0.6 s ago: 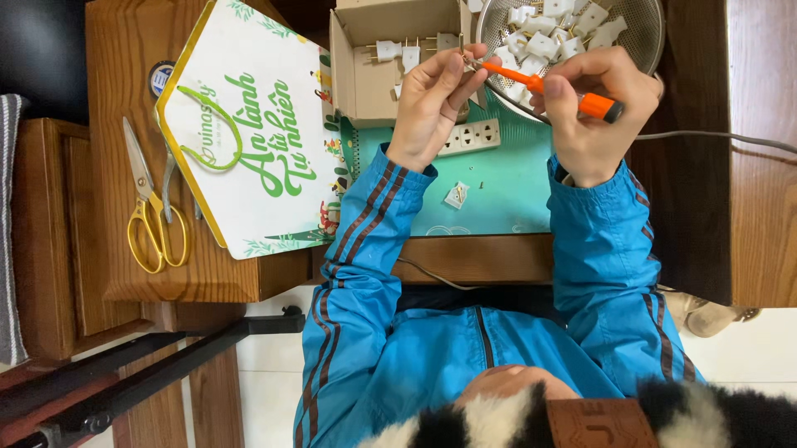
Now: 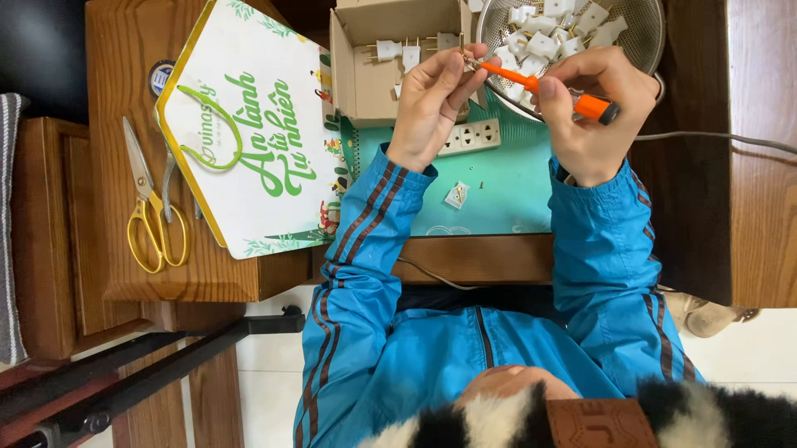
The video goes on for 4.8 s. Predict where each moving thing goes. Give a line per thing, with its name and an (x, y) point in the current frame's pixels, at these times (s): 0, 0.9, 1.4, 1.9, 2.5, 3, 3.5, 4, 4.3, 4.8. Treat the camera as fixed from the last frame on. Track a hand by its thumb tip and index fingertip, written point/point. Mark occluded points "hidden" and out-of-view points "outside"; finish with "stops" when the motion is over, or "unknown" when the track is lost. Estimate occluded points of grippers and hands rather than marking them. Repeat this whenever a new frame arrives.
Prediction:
orange screwdriver: (543, 87) (537, 71) (535, 56) (533, 58) (536, 56) (536, 59) stops
dark electrical cable with brass plug pin: (523, 109) (515, 95) (513, 95) (514, 93) (515, 92) (514, 91) stops
left hand: (457, 63)/(475, 53) (455, 55)/(469, 45) (451, 52)/(465, 44) stops
right hand: (545, 70)/(552, 78) (527, 74)/(550, 65) (544, 65)/(567, 45) (547, 57)/(563, 50) (550, 58)/(569, 49) (559, 50)/(566, 54) (555, 56)/(557, 71) (555, 50)/(565, 54) (542, 58)/(565, 51) (539, 65)/(556, 57)

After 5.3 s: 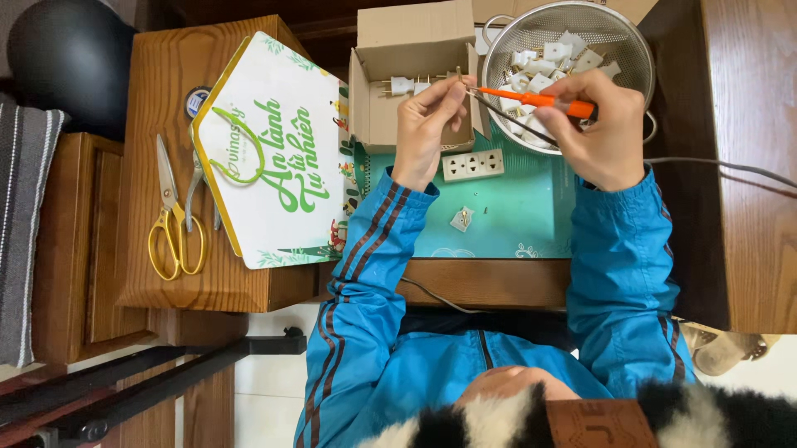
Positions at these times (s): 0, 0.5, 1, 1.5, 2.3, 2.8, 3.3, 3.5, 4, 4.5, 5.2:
orange screwdriver: (534, 100) (531, 104) (529, 103) (528, 101) (567, 63) (510, 80) (504, 85) (517, 71) (526, 82) (523, 83) (514, 93)
dark electrical cable with brass plug pin: (516, 122) (513, 123) (511, 120) (510, 116) (501, 101) (466, 104) (469, 108) (486, 122) (515, 133) (524, 141) (529, 149)
left hand: (460, 91)/(468, 79) (460, 91)/(466, 77) (459, 89)/(465, 79) (457, 85)/(466, 75) (435, 75)/(443, 70) (394, 66)/(404, 58) (408, 74)/(406, 62) (437, 88)/(439, 80) (476, 106)/(479, 96) (477, 107)/(479, 96) (476, 122)/(485, 99)
right hand: (538, 104)/(553, 90) (529, 108)/(542, 95) (532, 101)/(540, 98) (524, 104)/(537, 93) (570, 80)/(581, 37) (516, 95)/(505, 66) (510, 104)/(501, 60) (520, 111)/(487, 91) (500, 114)/(501, 107) (492, 119)/(490, 113) (491, 131)/(494, 133)

